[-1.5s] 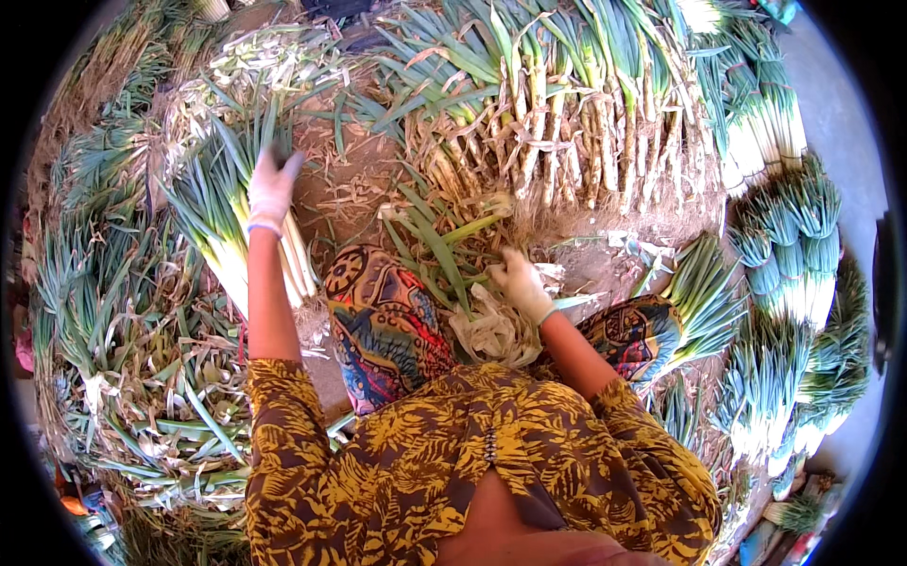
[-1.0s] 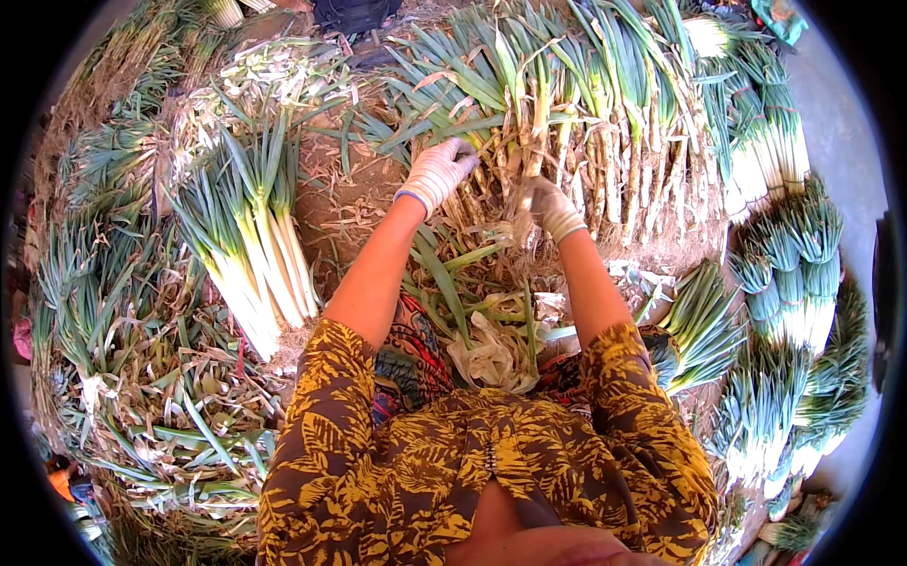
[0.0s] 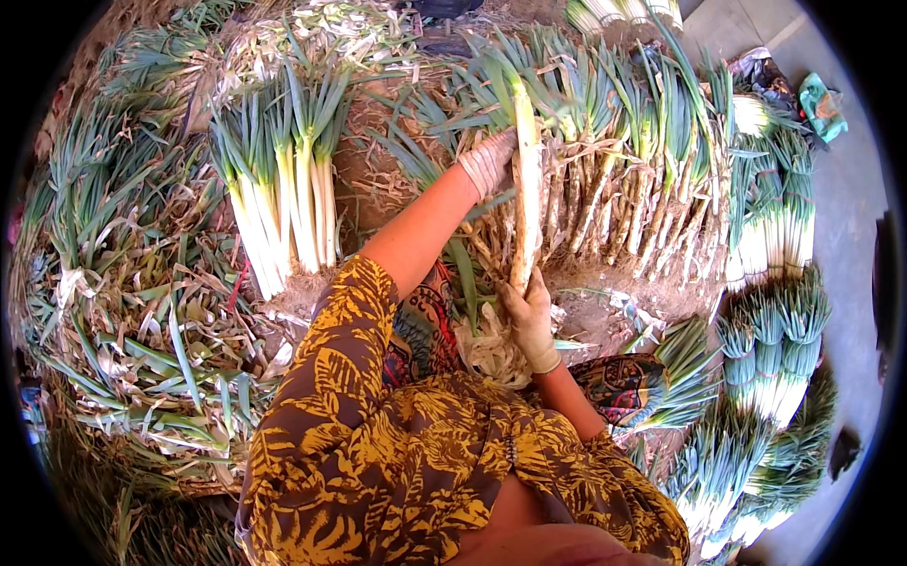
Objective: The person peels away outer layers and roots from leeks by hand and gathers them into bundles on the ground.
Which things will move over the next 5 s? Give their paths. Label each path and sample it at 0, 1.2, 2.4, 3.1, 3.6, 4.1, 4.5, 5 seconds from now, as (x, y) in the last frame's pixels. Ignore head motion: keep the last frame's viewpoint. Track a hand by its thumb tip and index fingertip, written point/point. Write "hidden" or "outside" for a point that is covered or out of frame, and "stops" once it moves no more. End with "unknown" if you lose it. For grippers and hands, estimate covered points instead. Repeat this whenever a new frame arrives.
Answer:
thick leek with green leaves: (527, 163) (489, 159) (471, 164) (490, 156) (375, 78) (234, 213) (251, 210) (254, 185)
left hand: (532, 124)/(538, 139) (471, 90)/(489, 102) (451, 91)/(461, 106) (485, 90)/(499, 99) outside (229, 137)/(233, 139) (253, 191)/(247, 191) (274, 190)/(252, 176)
right hand: (505, 283)/(510, 266) (520, 206)/(518, 194) (472, 251)/(494, 225) (506, 279)/(513, 269) (518, 302)/(517, 283) (536, 334)/(539, 324) (530, 345)/(535, 336) (523, 341)/(526, 331)

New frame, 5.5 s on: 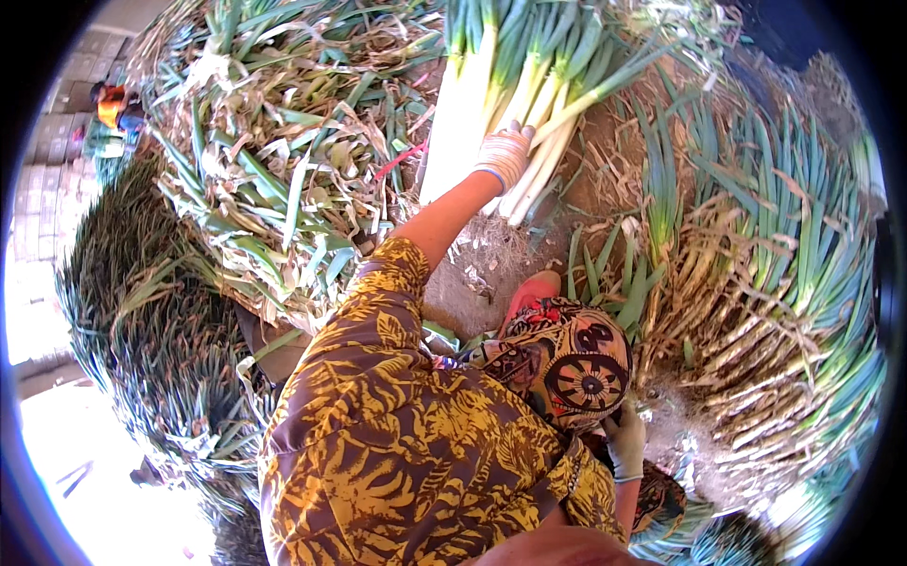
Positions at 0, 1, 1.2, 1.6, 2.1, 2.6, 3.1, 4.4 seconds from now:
long curved leek with green leaves: (659, 269) (659, 269) (659, 269) (659, 269) (659, 269) (659, 269) (659, 269) (688, 276)
thin peeled leek: (570, 113) (549, 119) (549, 119) (549, 119) (549, 119) (549, 119) hidden hidden
left hand: (524, 155)/(524, 133) (453, 127)/(443, 110) (458, 138)/(444, 114) (476, 104)/(447, 82) (488, 108)/(465, 90) (521, 113)/(480, 73) (502, 109)/(466, 73) (580, 252)/(579, 234)
right hand: (605, 416)/(615, 412) (608, 418)/(616, 410) (603, 419)/(611, 408) (605, 420)/(612, 408) (603, 420)/(611, 413) (600, 418)/(609, 412) (593, 419)/(605, 404) (662, 360)/(673, 353)

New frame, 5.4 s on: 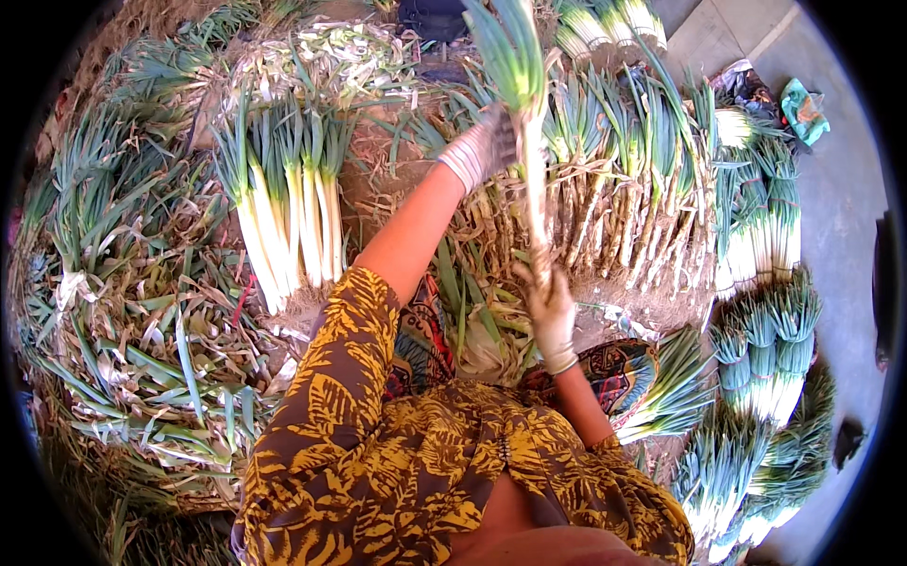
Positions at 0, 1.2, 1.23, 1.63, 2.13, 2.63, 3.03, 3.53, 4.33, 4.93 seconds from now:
long curved leek with green leaves: (533, 156) (466, 188) (468, 188) (495, 162) (494, 191) (461, 202) (450, 209) (435, 193) (496, 188) (504, 188)
left hand: (494, 112)/(517, 118) (448, 91)/(465, 98) (447, 90)/(465, 99) (473, 92)/(473, 99) (462, 89)/(486, 101) (414, 81)/(433, 89) (386, 101)/(408, 105) (369, 103)/(393, 105) (451, 85)/(475, 103) (451, 82)/(469, 93)
right hand: (526, 278)/(540, 254) (498, 341)/(500, 334) (500, 323)/(501, 316) (515, 205)/(517, 200) (502, 203)/(497, 196) (494, 315)/(496, 305) (508, 321)/(502, 302) (538, 361)/(541, 354) (519, 259)/(500, 276) (503, 273)/(498, 274)

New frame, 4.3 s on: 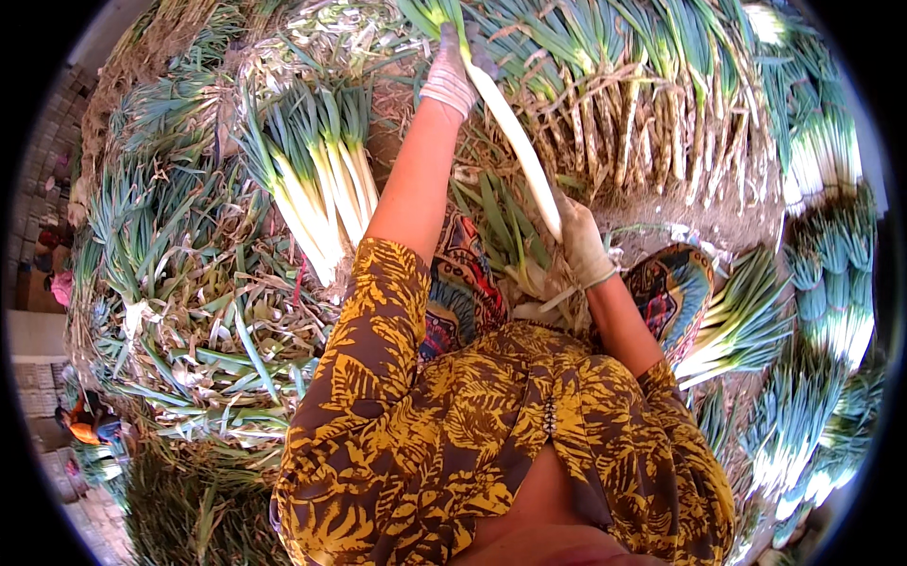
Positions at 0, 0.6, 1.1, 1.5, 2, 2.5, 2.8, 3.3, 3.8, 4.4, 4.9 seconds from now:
long curved leek with green leaves: (503, 116) (521, 113) (496, 94) (596, 135) (765, 305) (721, 315) (739, 314) (739, 314) (739, 314) hidden hidden
thick leafy leek: hidden hidden hidden hidden hidden (709, 130) (678, 96) (675, 78) (526, 105) (442, 118) (457, 94)
left hand: (441, 24)/(474, 35) (440, 21)/(466, 27) (432, 26)/(463, 30) (424, 37)/(452, 42) (428, 55)/(442, 59) (530, 72)/(536, 70) (536, 97)/(531, 86) (541, 90)/(536, 83) (513, 41)/(528, 47) (407, 31)/(425, 32) (429, 32)/(456, 31)
right hand: (559, 189)/(544, 211) (550, 207)/(547, 209) (564, 197)/(577, 177) (603, 222)/(612, 199) (712, 338)/(724, 345) (695, 312)/(704, 313) (661, 153)/(675, 144) (654, 129)/(643, 121) (539, 188)/(555, 181) (532, 227)/(540, 223) (536, 197)/(540, 190)

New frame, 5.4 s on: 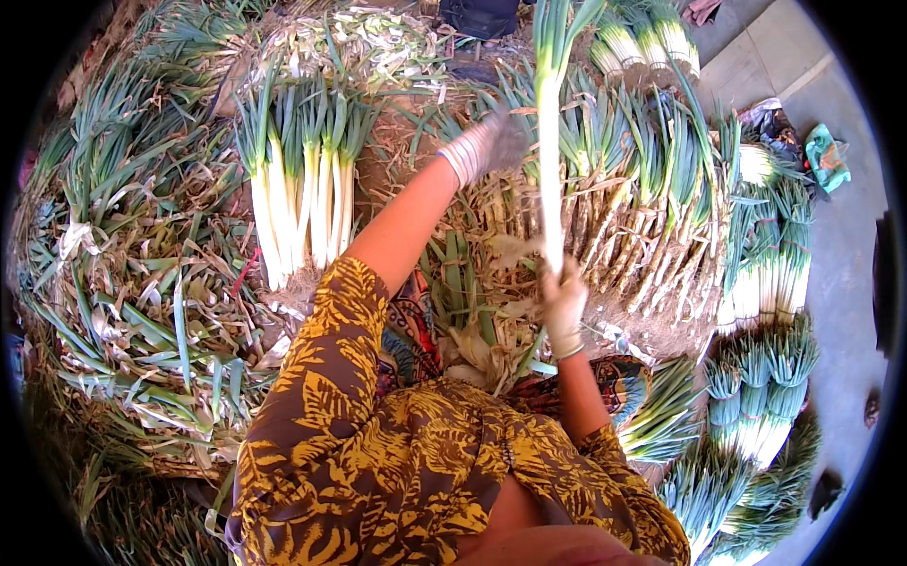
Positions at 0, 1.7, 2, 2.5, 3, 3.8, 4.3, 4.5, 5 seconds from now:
thick leafy leek: (548, 141) (463, 195) (486, 174) (474, 177) (457, 161) (327, 146) (276, 189) (270, 187) (311, 165)
strip of pale leek skin: hidden hidden hidden (499, 240) (526, 287) (513, 294) (514, 300) (511, 307) (499, 297)
left hand: (475, 150)/(494, 134) (421, 86)/(436, 88) (453, 75)/(467, 89) (457, 107)/(468, 120) (438, 98)/(450, 109) (337, 73)/(339, 70) (295, 194)/(275, 187) (297, 199)/(278, 186) (295, 186)/(274, 174)
right hand: (537, 263)/(542, 262) (499, 266)/(482, 250) (532, 248)/(504, 239) (526, 263)/(508, 264) (558, 345)/(537, 339) (533, 292)/(528, 296) (530, 312)/(530, 318) (527, 321)/(528, 320) (509, 306)/(517, 300)

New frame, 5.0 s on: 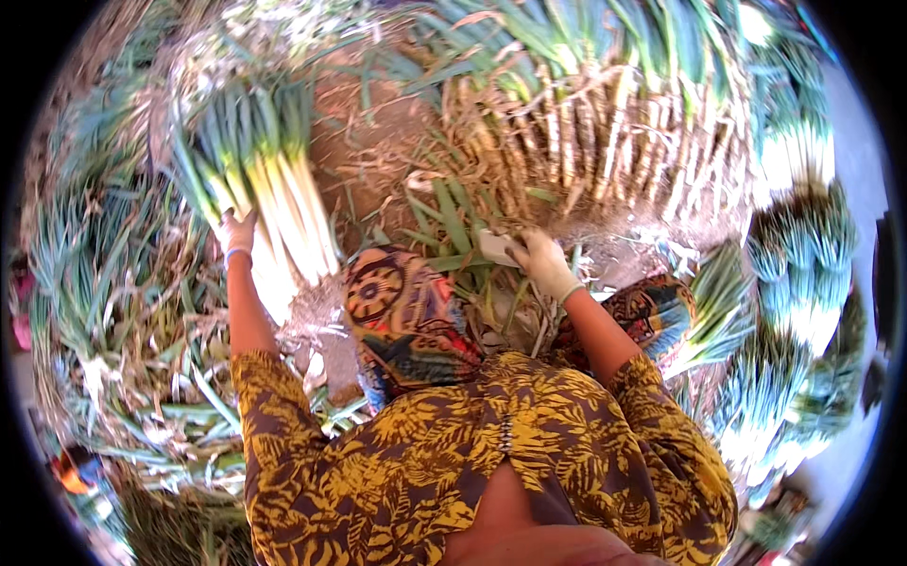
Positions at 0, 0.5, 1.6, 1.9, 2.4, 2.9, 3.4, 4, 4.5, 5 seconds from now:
slender leek with green leaves: hidden (608, 98) (482, 130) (445, 127) (451, 104) (495, 47) (446, 109) (453, 135) (428, 159) (418, 162)
strip of pale leek skin: (497, 246) (506, 219) (506, 219) hidden hidden hidden hidden hidden hidden hidden
left hand: (254, 211)/(231, 210) (521, 80)/(520, 58) (481, 61)/(485, 58) (405, 39)/(423, 43) (426, 63)/(435, 45) (453, 113)/(442, 101) (420, 31)/(430, 37) (434, 33)/(453, 34) (354, 32)/(376, 37) (317, 61)/(334, 57)
right hand: (513, 247)/(521, 236) (589, 154)/(591, 149) (498, 88)/(508, 93) (499, 194)/(508, 193) (497, 236)/(488, 239) (535, 169)/(536, 170) (486, 178)/(514, 159) (472, 193)/(465, 192) (487, 206)/(452, 211) (563, 270)/(555, 276)

